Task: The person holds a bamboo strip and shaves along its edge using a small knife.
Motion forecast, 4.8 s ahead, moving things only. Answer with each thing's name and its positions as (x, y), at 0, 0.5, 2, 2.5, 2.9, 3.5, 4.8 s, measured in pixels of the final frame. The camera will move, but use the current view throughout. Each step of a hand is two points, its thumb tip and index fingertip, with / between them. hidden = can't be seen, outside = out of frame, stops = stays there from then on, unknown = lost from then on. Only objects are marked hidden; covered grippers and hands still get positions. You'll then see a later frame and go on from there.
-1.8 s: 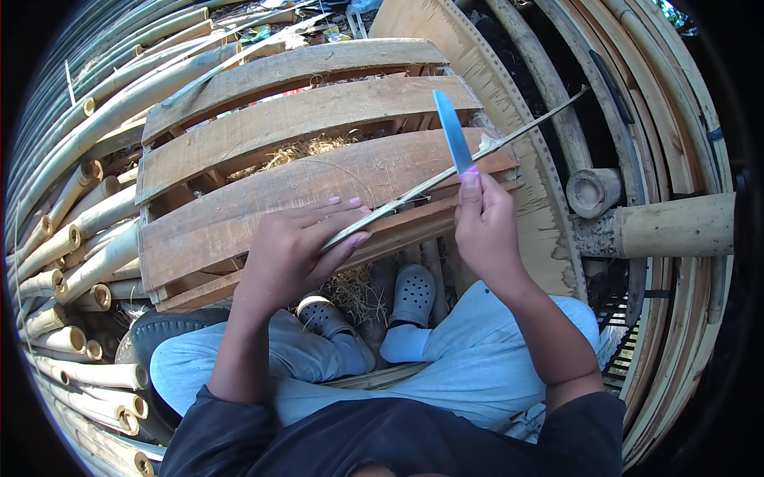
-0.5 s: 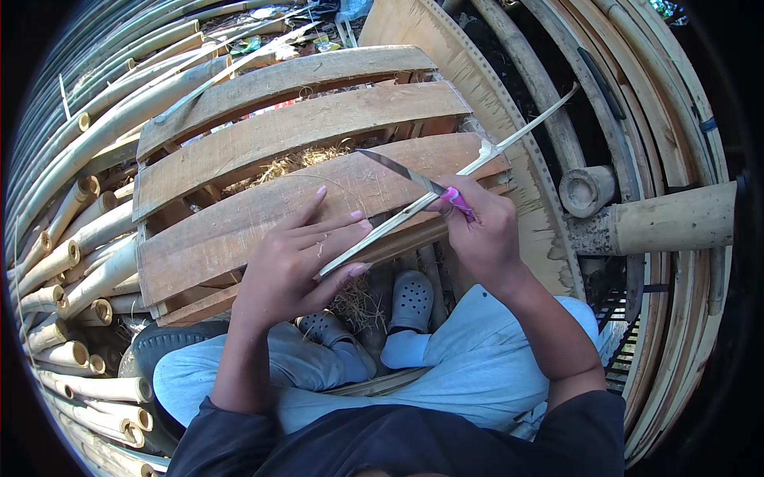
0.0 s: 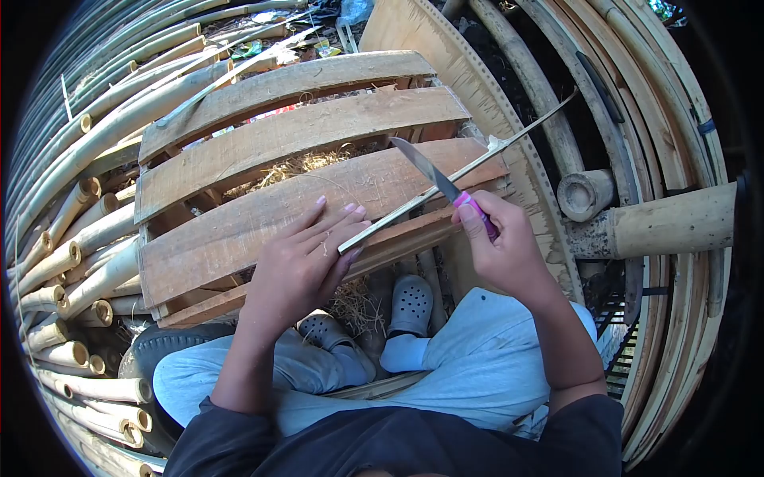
small knife with pink handle: (444, 186) (445, 167) (403, 208) (420, 185) (406, 201) (439, 171) (414, 200)
right hand: (460, 208)/(461, 218) (454, 189)/(459, 214) (410, 234)/(418, 257) (424, 209)/(432, 236) (419, 217)/(429, 245) (442, 192)/(451, 223) (430, 208)/(441, 237)

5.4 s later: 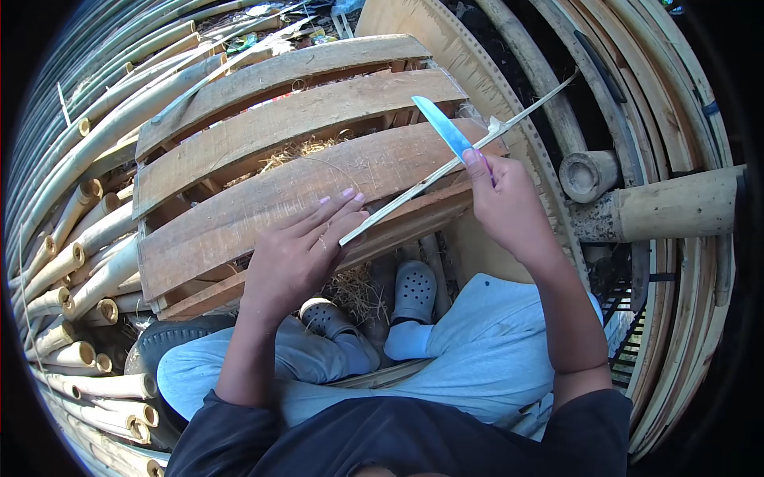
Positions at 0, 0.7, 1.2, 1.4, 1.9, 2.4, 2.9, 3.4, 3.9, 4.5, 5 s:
small knife with pink handle: (457, 141) (400, 197) (399, 189) (438, 146) (445, 147) (480, 134) (435, 172) (412, 191) (418, 170) (461, 250) (365, 217)
long thin bamboo strip: (462, 157) (462, 158) (458, 155) (456, 155) (458, 152) (466, 159) (468, 159) (464, 158) (461, 156) (446, 152) (447, 149)
left hand: (347, 241)/(362, 209) (349, 238)/(363, 210) (349, 237)/(358, 209) (348, 236)/(356, 208) (346, 236)/(356, 206) (349, 244)/(363, 217) (351, 244)/(362, 221) (349, 240)/(364, 211) (354, 238)/(359, 213) (338, 236)/(339, 217) (323, 236)/(298, 253)
right hand: (464, 155)/(472, 190) (419, 205)/(432, 236) (410, 207)/(425, 233) (439, 169)/(446, 195) (457, 162)/(466, 192) (486, 149)/(494, 181) (455, 175)/(469, 212) (426, 200)/(437, 231) (427, 187)/(439, 217) (486, 252)/(507, 272) (386, 239)/(400, 225)

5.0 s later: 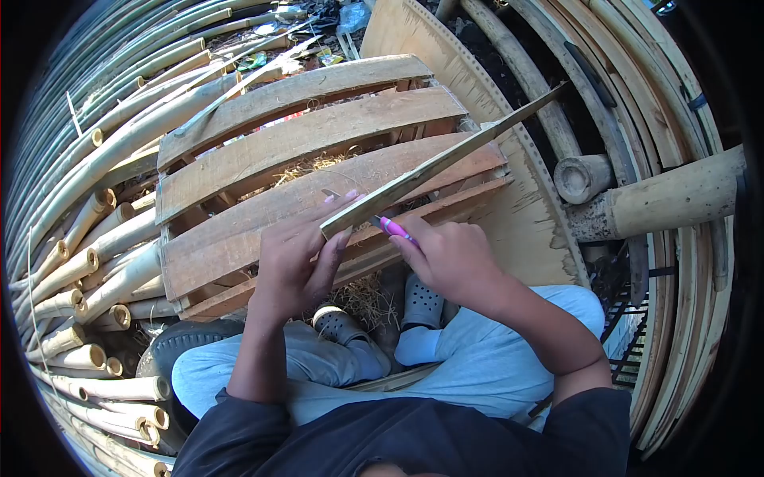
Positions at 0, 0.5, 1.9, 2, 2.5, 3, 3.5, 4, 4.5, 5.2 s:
small knife with pink handle: (378, 222) (526, 157) (436, 171) (435, 174) (437, 170) (437, 168) (440, 167) (423, 179) (441, 157) (471, 131)
long thin bamboo strip: (448, 159) (450, 149) (466, 162) (466, 164) (456, 158) (456, 157) (455, 158) (458, 159) (423, 160) (403, 181)
left hand: (343, 236)/(321, 250) (325, 226)/(339, 194) (341, 243)/(347, 227) (341, 243)/(345, 230) (320, 243)/(324, 225) (324, 236)/(327, 224) (326, 243)/(338, 221) (322, 245)/(333, 220) (241, 247)/(245, 231) (322, 223)/(319, 202)
right hand: (398, 240)/(410, 229) (533, 164)/(538, 186) (463, 191)/(461, 185) (464, 192)/(459, 184) (464, 184)/(461, 179) (463, 181)/(462, 177) (466, 181)/(466, 178) (454, 195)/(449, 186) (467, 169)/(467, 165) (490, 150)/(484, 156)

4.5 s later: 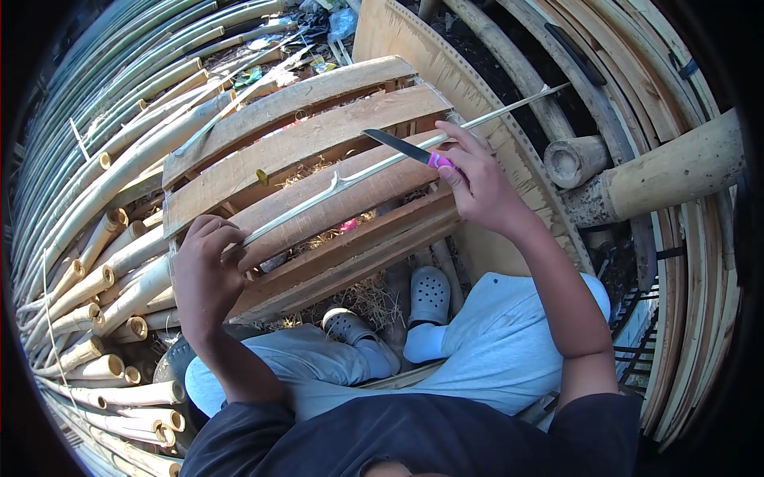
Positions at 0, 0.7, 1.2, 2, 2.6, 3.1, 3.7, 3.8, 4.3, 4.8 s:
small knife with pink handle: (419, 154) (444, 125) (495, 109) (441, 140) (516, 106) (494, 124) (479, 120) (464, 127) (463, 124) (484, 121)
long thin bamboo strip: (398, 159) (380, 180) (378, 172) (393, 181) (391, 182) (387, 172) (384, 173) stops
left hand: (237, 253)/(239, 238) (309, 226)/(305, 207) (300, 220)/(293, 209) (328, 227)/(314, 224) (323, 227)/(314, 211) (316, 221)/(315, 198) (316, 218)/(312, 196) stops
right hand: (446, 163)/(446, 159) (465, 141)/(462, 148) (503, 117)/(504, 139) (453, 147)/(464, 179) (523, 114)/(525, 141) (501, 132)/(503, 153) (486, 129)/(484, 156) (469, 133)/(470, 155) (474, 138)/(468, 166) (484, 129)/(478, 157)

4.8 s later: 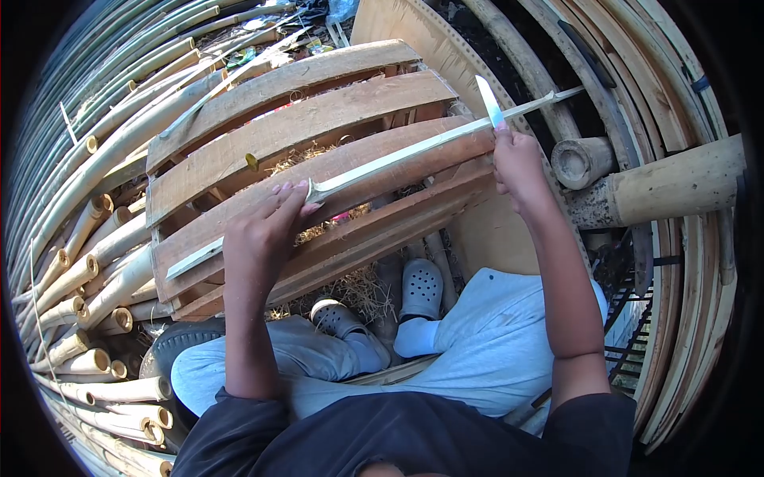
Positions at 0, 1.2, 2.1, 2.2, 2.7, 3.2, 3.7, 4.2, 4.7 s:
small knife with pink handle: (494, 113) (438, 131) (455, 128) (417, 143) (413, 143) (406, 145) (394, 155) (388, 161) (421, 141)
long thin bamboo strip: (382, 162) (376, 161) (373, 163) (372, 167) stops
right hand: (494, 122)/(485, 151) (445, 146)/(445, 168) (442, 149)/(436, 172) (420, 165)/(415, 188) (414, 166)/(410, 190) (411, 166)/(409, 190) (396, 180)/(394, 204) (389, 189)/(382, 213) (425, 162)/(412, 185)

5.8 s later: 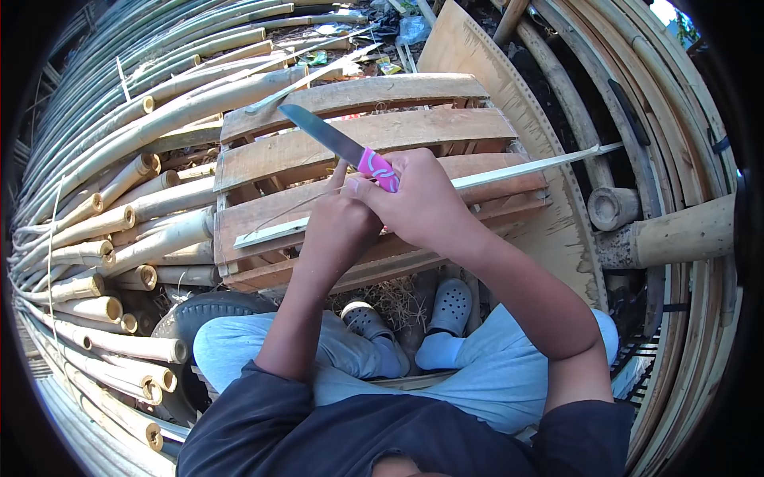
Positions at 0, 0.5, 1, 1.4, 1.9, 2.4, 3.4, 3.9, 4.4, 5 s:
small knife with pink handle: (345, 147) (519, 102) (516, 161) (547, 153) (537, 172) (535, 161) (499, 172) (502, 169) (483, 172) (523, 154)
long thin bamboo strip: (456, 184) (434, 188) (447, 189) (459, 191) (463, 198) (462, 187) stops
left hand: (375, 213)/(382, 197) (385, 211)/(386, 191) (375, 210)/(370, 201) (384, 214)/(380, 197) (384, 228)/(398, 201) (395, 217)/(398, 199) (395, 214)/(396, 201) (401, 212)/(401, 201) (401, 214)/(401, 202) (393, 222)/(392, 207)
right hand: (349, 184)/(371, 197) (510, 131)/(515, 136) (517, 179)/(520, 162) (549, 167)/(547, 181) (535, 183)/(544, 208) (542, 169)/(536, 194) (506, 181)/(501, 207) (505, 178)/(498, 210) (484, 183)/(487, 216) (514, 171)/(518, 202)

